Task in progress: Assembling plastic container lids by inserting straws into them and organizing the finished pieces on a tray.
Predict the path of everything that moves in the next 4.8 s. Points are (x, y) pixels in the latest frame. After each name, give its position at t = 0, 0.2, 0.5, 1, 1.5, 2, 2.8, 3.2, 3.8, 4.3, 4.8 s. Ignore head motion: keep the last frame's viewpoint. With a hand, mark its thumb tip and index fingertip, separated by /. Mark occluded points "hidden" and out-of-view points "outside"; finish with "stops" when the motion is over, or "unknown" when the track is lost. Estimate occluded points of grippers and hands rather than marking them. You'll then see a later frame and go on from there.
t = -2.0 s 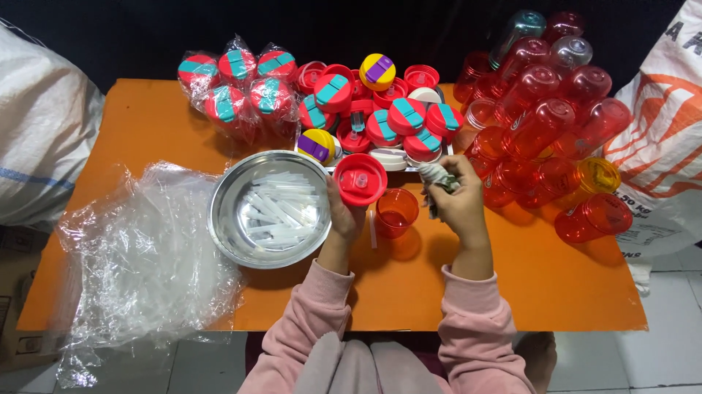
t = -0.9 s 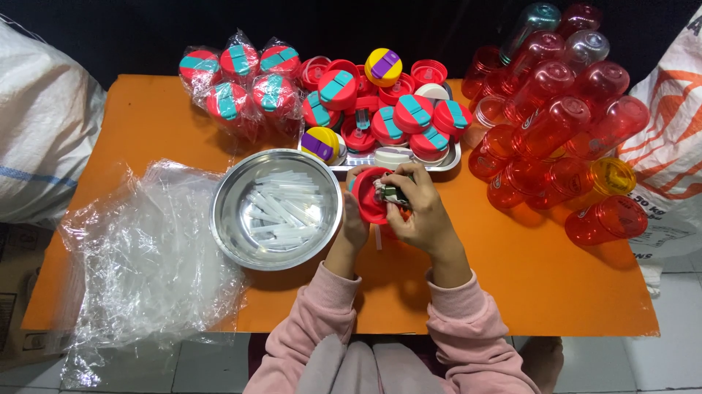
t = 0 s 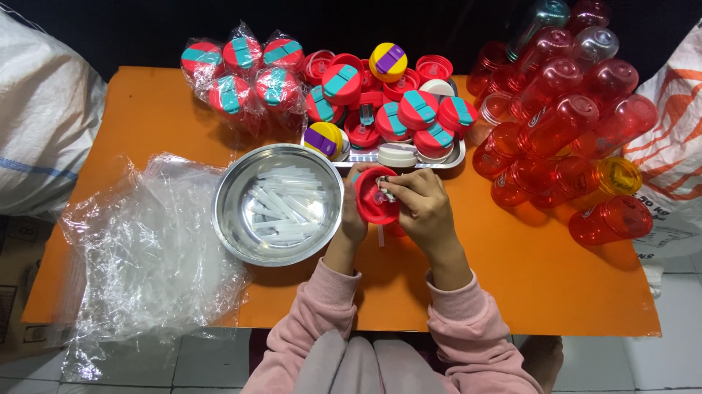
small patterned cloth: (387, 193) (391, 197) (391, 195) (405, 191) (383, 204) (388, 204) (385, 200) (390, 197) (380, 206) (376, 208) (374, 209)
left hand: (347, 182)/(382, 168) (360, 184)/(393, 174) (359, 183)/(388, 173) (346, 177)/(380, 170) (330, 182)/(360, 163) (336, 181)/(364, 164) (353, 181)/(395, 176) (344, 168)/(370, 159) (341, 178)/(365, 158) (343, 180)/(371, 160) (340, 180)/(371, 162)
right hand: (398, 187)/(381, 187) (399, 186)/(380, 191) (399, 184)/(380, 190) (406, 186)/(396, 187) (392, 209)/(380, 199) (384, 205)/(380, 199) (402, 191)/(378, 198) (400, 194)/(388, 195) (382, 206)/(378, 200) (381, 212)/(370, 211) (384, 209)/(369, 211)

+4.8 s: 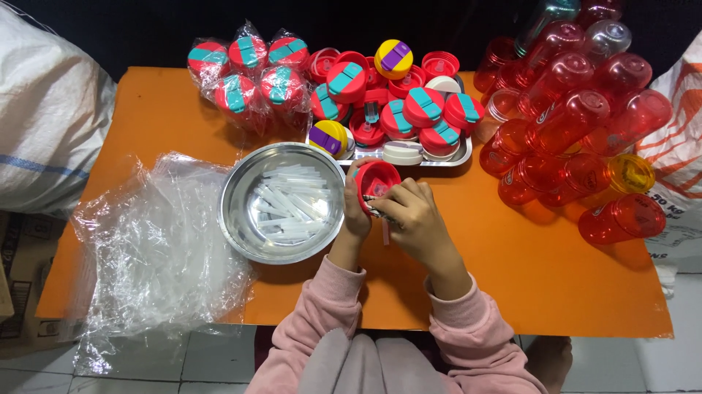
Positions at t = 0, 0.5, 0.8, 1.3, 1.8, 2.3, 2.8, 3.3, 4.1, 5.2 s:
red lid with teal flap: (377, 184) (374, 183) (370, 186) (369, 185) (375, 174) (365, 178) (369, 173) (368, 177) (366, 179) (362, 181)
left hand: (344, 178)/(375, 159) (340, 174)/(370, 158) (337, 173)/(367, 157) (335, 170)/(362, 157) (339, 168)/(364, 154) (338, 170)/(356, 153) (339, 180)/(352, 144) (333, 173)/(358, 150) (327, 170)/(356, 153) (315, 172)/(359, 162)
right hand: (387, 207)/(373, 209) (392, 205)/(374, 208) (404, 201)/(382, 198) (394, 205)/(378, 206) (381, 204)/(374, 197) (374, 215)/(364, 203) (386, 202)/(372, 199) (388, 205)/(375, 198) (377, 201)/(373, 202) (379, 210)/(370, 202)

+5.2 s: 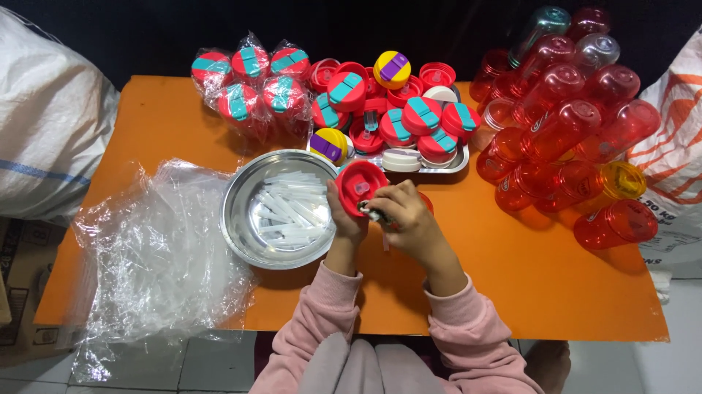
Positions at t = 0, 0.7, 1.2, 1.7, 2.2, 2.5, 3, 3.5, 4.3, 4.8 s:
red lid with teal flap: (362, 187) (371, 190) (372, 182) (372, 177) (376, 184) (372, 188) (371, 182) (376, 190) (386, 200) (383, 186)
small patterned cloth: (374, 211) (383, 217) (382, 213) (386, 207) (386, 213) (390, 211) (386, 206) (394, 193) (410, 194) (425, 185)
left hand: (316, 179)/(359, 169) (329, 173)/(364, 158) (347, 182)/(372, 165) (340, 177)/(375, 167) (344, 174)/(379, 173) (337, 178)/(372, 175) (366, 176)/(381, 165) (347, 176)/(386, 183) (362, 189)/(399, 193) (392, 208)/(382, 160)
right hand: (379, 215)/(370, 208) (367, 222)/(377, 211) (378, 212)/(378, 206) (382, 204)/(378, 200) (378, 215)/(378, 207) (382, 213)/(384, 205) (379, 205)/(380, 203) (393, 194)/(394, 194) (402, 187)/(405, 187) (425, 185)/(427, 183)

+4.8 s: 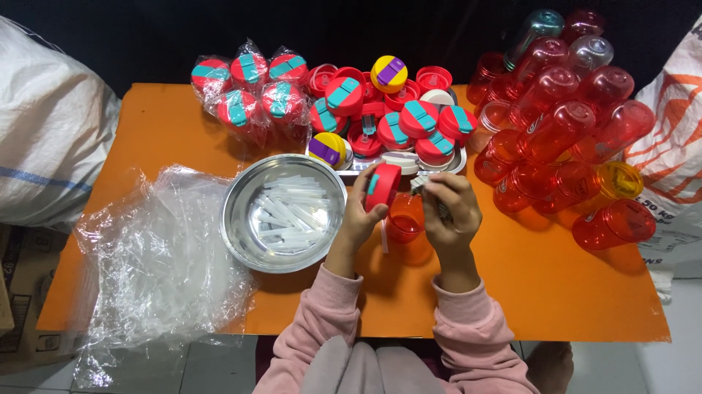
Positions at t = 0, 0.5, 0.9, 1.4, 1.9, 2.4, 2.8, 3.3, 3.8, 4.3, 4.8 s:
red lid with teal flap: (382, 188) (381, 189) (378, 188) (376, 188) (376, 189) (375, 187) stops
small patterned cloth: (422, 187) (397, 191) (392, 195) (395, 193) (393, 194) (390, 198) (385, 199) (380, 201) (385, 200) (392, 197) (400, 196)
left hand: (391, 210)/(381, 162) (395, 214)/(382, 161) (389, 210)/(380, 160) (387, 215)/(354, 158) (385, 216)/(359, 157) (381, 218)/(349, 157) (371, 220)/(340, 156) (362, 213)/(339, 156) (362, 212)/(344, 158) (360, 213)/(346, 159) (377, 213)/(351, 160)
right hand: (423, 187)/(424, 185) (401, 195)/(393, 193) (391, 198)/(383, 198) (398, 197)/(389, 197) (396, 199)/(387, 199) (393, 203)/(383, 202) (388, 205)/(379, 204) (382, 206)/(373, 206) (388, 205)/(380, 203) (392, 202)/(385, 200) (396, 198)/(386, 197)

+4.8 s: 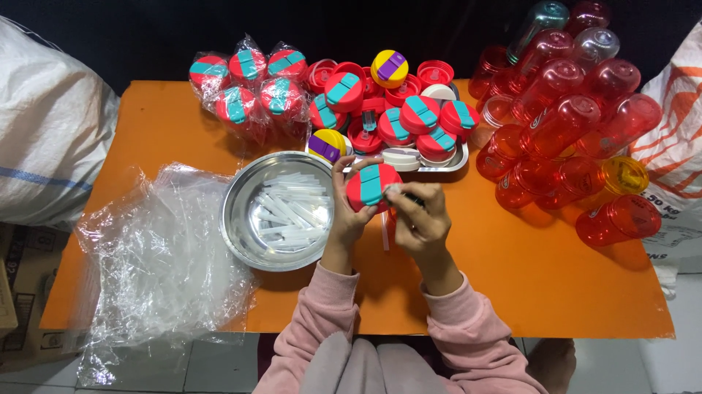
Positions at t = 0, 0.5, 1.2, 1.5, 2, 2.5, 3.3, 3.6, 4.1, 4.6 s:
red lid with teal flap: (371, 186) (373, 187) (371, 183) (369, 180) (369, 179) (368, 179) (360, 183) (361, 188) (367, 200) (375, 206)
small patterned cloth: (400, 194) (403, 190) (394, 197) (402, 189) (400, 193) (401, 193) (386, 197) (385, 198) (396, 188) (395, 191)
left hand: (378, 211)/(351, 158) (374, 212)/(350, 161) (335, 186)/(366, 162) (336, 176)/(358, 154) (343, 184)/(369, 159) (344, 183)/(357, 168) (330, 175)/(371, 156) (332, 174)/(363, 156) (338, 181)/(371, 165) (362, 191)/(390, 176)

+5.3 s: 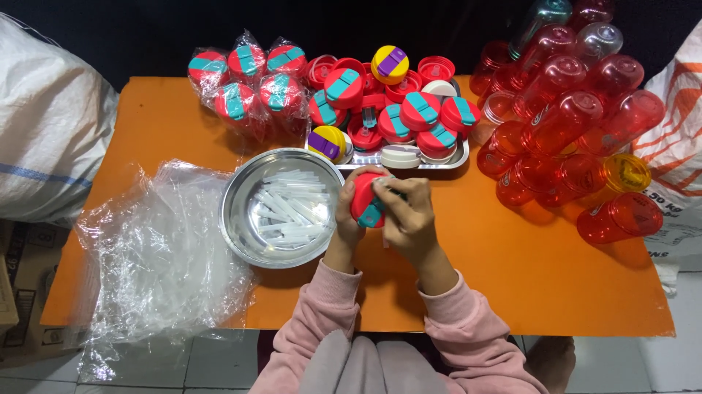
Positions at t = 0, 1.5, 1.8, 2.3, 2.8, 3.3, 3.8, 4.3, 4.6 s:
red lid with teal flap: (370, 199) (357, 188) (354, 190) (365, 198) (363, 199) (357, 187) (358, 183) (356, 184) (352, 186)
small patterned cloth: (387, 188) (371, 195) (373, 195) (389, 183) (390, 185) (360, 206) (367, 196) (364, 198) hidden
left hand: (348, 183)/(379, 169) (323, 180)/(349, 163) (319, 177)/(343, 161) (336, 182)/(369, 166) (334, 185)/(367, 166) (324, 179)/(348, 162) (325, 181)/(338, 163) (348, 182)/(338, 163) (345, 182)/(336, 165)
right hand: (391, 195)/(373, 189) (376, 201)/(359, 203) (385, 201)/(365, 202) (398, 189)/(377, 185) (396, 189)/(384, 183) (369, 210)/(352, 212) (357, 209)/(355, 197) (355, 211)/(353, 196) (348, 210)/(349, 194)

